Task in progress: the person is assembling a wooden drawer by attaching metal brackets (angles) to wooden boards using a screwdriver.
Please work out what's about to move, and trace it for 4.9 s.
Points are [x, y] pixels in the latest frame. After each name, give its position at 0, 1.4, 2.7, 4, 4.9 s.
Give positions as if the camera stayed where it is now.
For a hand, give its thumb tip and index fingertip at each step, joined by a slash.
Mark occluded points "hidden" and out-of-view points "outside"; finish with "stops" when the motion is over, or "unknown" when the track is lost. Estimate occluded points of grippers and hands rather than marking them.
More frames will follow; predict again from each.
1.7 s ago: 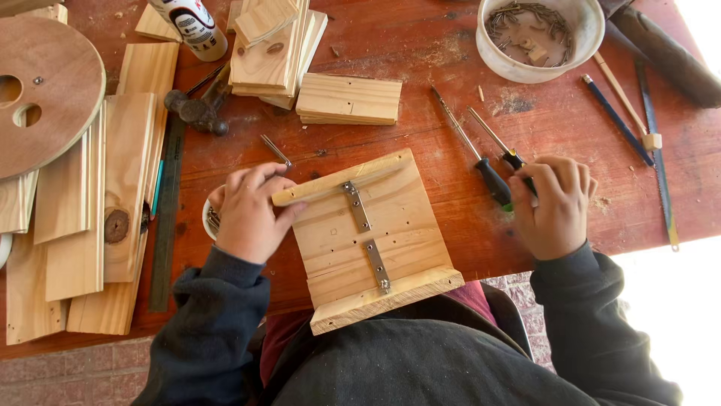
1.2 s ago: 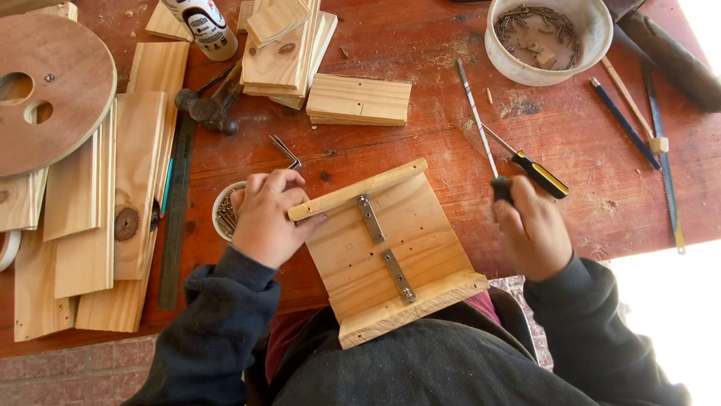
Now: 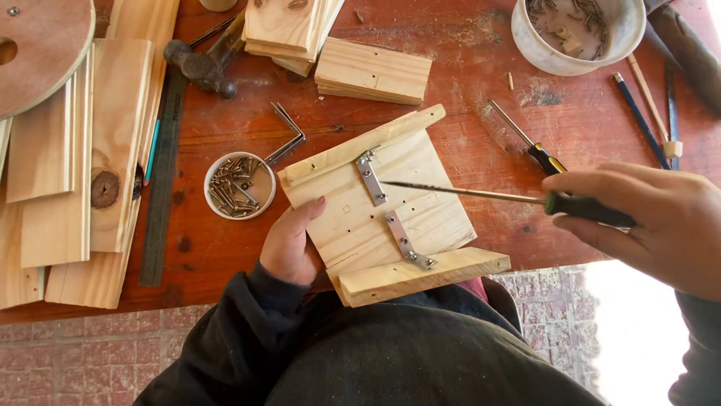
green and black screwdriver: [541, 201] [472, 158] [416, 145] [425, 152] [424, 150]
left hand: [322, 200]/[335, 182] [310, 186]/[325, 174] [321, 201]/[346, 179] [325, 205]/[351, 177] [329, 205]/[355, 183]
right hand: [562, 224]/[553, 182] [509, 168]/[483, 157] [477, 117]/[463, 123] [483, 142]/[488, 130] [511, 113]/[460, 135]

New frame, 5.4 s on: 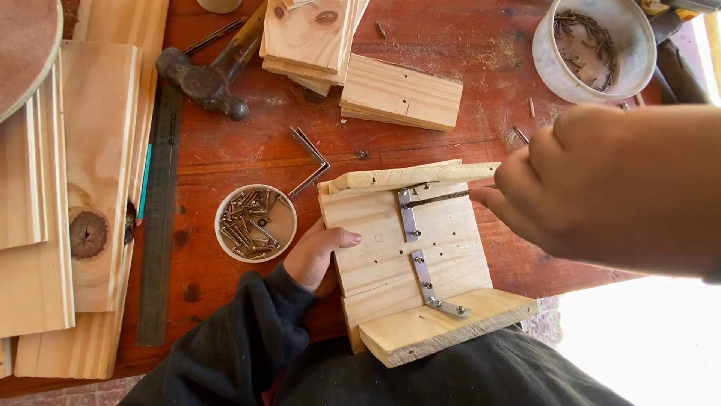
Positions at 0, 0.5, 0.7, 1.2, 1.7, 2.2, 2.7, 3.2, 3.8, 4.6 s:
green and black screwdriver: [464, 194] [476, 201] [499, 193] [484, 192] [487, 184] [493, 204] [491, 195] [480, 183] [510, 201] [497, 190]
right hand: [517, 191]/[515, 166] [641, 185]/[491, 177] [647, 171]/[527, 176] [545, 177]/[495, 171] [580, 159]/[499, 178] [564, 203]/[519, 196] [564, 174]/[505, 187] [572, 152]/[509, 164] [568, 223]/[522, 187] [575, 170]/[516, 176]

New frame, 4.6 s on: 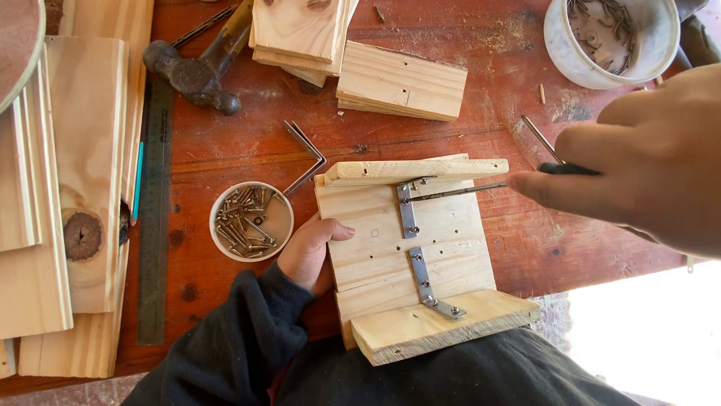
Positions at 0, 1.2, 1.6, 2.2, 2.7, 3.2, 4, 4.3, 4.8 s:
wooden drawer frame with metal brackets: [413, 245] [416, 248] [422, 252] [489, 251] [531, 272] [531, 272] [531, 272] [531, 272] [642, 298]
green and black screwdriver: [501, 185] [507, 189] [540, 185] outside [692, 227] [685, 209] [619, 229] [651, 233] [711, 240]
left hand: [348, 232]/[367, 203] [351, 233]/[371, 203] [354, 228]/[376, 199] [356, 206]/[336, 164] [350, 218]/[340, 179] [392, 220]/[414, 196] [582, 249]/[598, 181] [562, 204]/[556, 138] outside/[714, 330]
right hand: [586, 163]/[522, 171] [563, 198]/[514, 175] [539, 214]/[514, 186] outside/[687, 262] [658, 260]/[633, 246] [640, 243]/[622, 231] outside/[575, 274] outside/[577, 239] outside/[613, 238]

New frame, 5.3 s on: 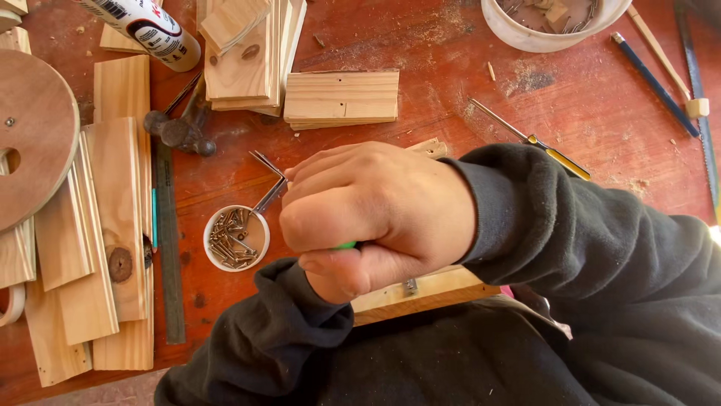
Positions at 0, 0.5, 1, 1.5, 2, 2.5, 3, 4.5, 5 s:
wooden drawer frame with metal brackets: [411, 280] [429, 280] [393, 250] [393, 276] [397, 233] [402, 235] [395, 227] stops
green and black screwdriver: [346, 244] [387, 246] [370, 176] [366, 218] [382, 195] [399, 177] [343, 178] [364, 147] [454, 137]
left hand: [313, 276]/[348, 236] [354, 316]/[392, 261] [371, 219]/[387, 235] [521, 147]/[513, 149] [385, 205]/[383, 209] [378, 214]/[372, 216] [395, 202]/[361, 197] [386, 211]/[378, 206] [387, 212]/[380, 206]
right hand: [311, 247]/[329, 238] [329, 287]/[357, 271] [336, 229]/[377, 223] [318, 215]/[351, 233] [349, 259]/[386, 242] [449, 189]/[416, 211] [347, 198]/[323, 214] [337, 145]/[343, 168] [482, 106]/[447, 111]

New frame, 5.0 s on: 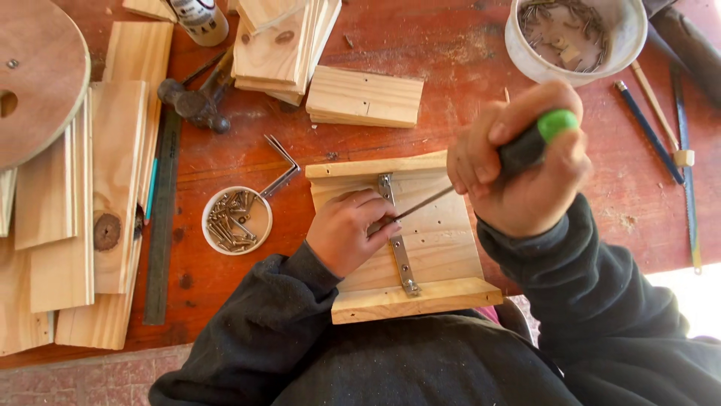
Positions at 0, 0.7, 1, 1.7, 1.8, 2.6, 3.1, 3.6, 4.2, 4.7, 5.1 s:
wooden drawer frame with metal brackets: [401, 239] [399, 238] [403, 239] [404, 237] [402, 237] [400, 239] [401, 235] [398, 251] [389, 258] [391, 237] [393, 233]
green and black screwdriver: [501, 161] [465, 231] [454, 245] [484, 222] [519, 217] [533, 197] [505, 190] stops
left hand: [397, 225]/[391, 219] [398, 221]/[392, 218] [395, 220]/[393, 222] [392, 224]/[394, 219] [391, 221]/[392, 217] [353, 183]/[332, 135] [355, 209]/[329, 155] [327, 273]/[311, 233] [363, 343]/[315, 282] [364, 322]/[338, 265] [359, 339]/[329, 265]
right hand: [556, 135]/[501, 135] [599, 279]/[534, 280] [559, 317]/[507, 303] [641, 243]/[544, 232] [700, 241]/[604, 216] [536, 240]/[536, 231] [486, 273]/[490, 238] [488, 264]/[497, 230] [449, 250]/[447, 180] [452, 228]/[459, 161] [447, 175]/[449, 120]

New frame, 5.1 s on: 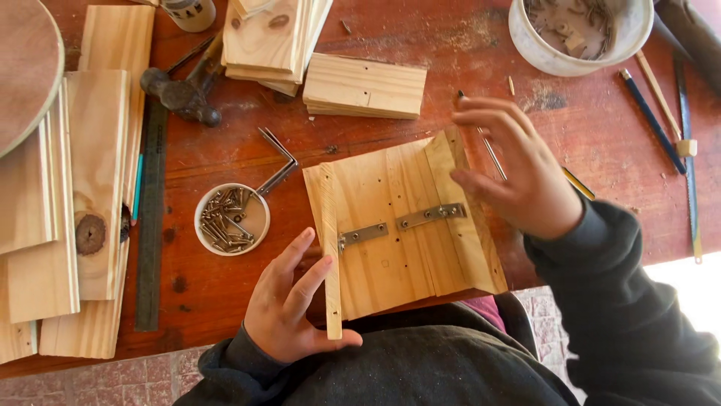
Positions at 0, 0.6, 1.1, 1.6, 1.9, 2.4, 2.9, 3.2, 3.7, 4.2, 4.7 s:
wooden drawer frame with metal brackets: [397, 228] [395, 224] [403, 245] [402, 244] [402, 244] [402, 243] [384, 252] stops
small pine board with two drilled holes: [365, 83] [377, 77] [400, 204] [402, 203] [401, 198] [397, 201] stops
left hand: [363, 337]/[330, 263] [373, 315]/[340, 248] [377, 309]/[334, 245] [336, 329]/[312, 248] [330, 259]/[307, 204] [333, 254]/[319, 193] [273, 259]/[262, 221] [203, 236]/[203, 219] [238, 223]/[242, 218] [248, 233]/[251, 231] [245, 240]/[251, 232]
right hand: [454, 167]/[454, 109] [405, 117]/[392, 41] [443, 232]/[418, 155] [441, 240]/[421, 145] [467, 241]/[452, 141] [463, 221]/[446, 149] [410, 303]/[401, 248] [375, 368]/[354, 335] [378, 373]/[360, 346] [379, 367]/[364, 344] [383, 362]/[367, 342]

